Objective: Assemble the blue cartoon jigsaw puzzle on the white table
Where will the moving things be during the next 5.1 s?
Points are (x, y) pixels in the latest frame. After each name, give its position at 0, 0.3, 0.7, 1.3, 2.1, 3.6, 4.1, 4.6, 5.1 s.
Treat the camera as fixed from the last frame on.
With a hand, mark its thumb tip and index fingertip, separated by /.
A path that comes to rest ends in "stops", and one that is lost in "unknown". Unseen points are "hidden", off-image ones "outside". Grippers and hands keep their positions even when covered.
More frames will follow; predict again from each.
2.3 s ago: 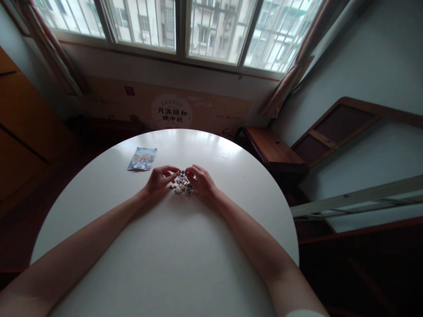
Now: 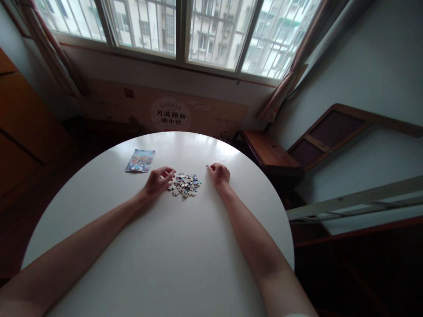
small blue jigsaw piece: (208, 166) (206, 167) (198, 169) (191, 167) hidden (173, 156) stops
left hand: (176, 173)/(175, 175) (175, 173)/(175, 175) (174, 173)/(176, 175) (176, 173)/(178, 173) (196, 176)/(195, 171) (176, 163)/(174, 155) (176, 163)/(175, 155) (174, 174)/(175, 174) (172, 182)/(168, 184)
right hand: (210, 167)/(210, 169) (208, 167)/(208, 169) (200, 169)/(200, 171) (198, 169)/(196, 167) (201, 166)/(199, 166) (200, 167)/(199, 169) stops

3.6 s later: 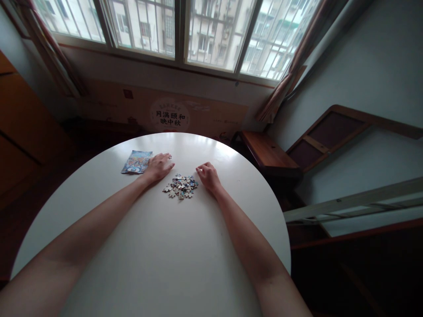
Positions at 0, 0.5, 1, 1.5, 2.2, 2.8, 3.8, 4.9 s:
left hand: (173, 164)/(171, 157) (174, 164)/(172, 156) (171, 176)/(172, 176) (168, 184)/(165, 186) (167, 191)/(165, 190) (170, 188)/(167, 188) (171, 182)/(171, 180) (168, 179)/(168, 179)
right hand: (197, 169)/(196, 170) (197, 169)/(196, 171) (197, 169)/(196, 171) (197, 169)/(196, 171) (197, 170)/(196, 171) (198, 168)/(195, 167) (176, 181)/(176, 180) (178, 179)/(178, 180)

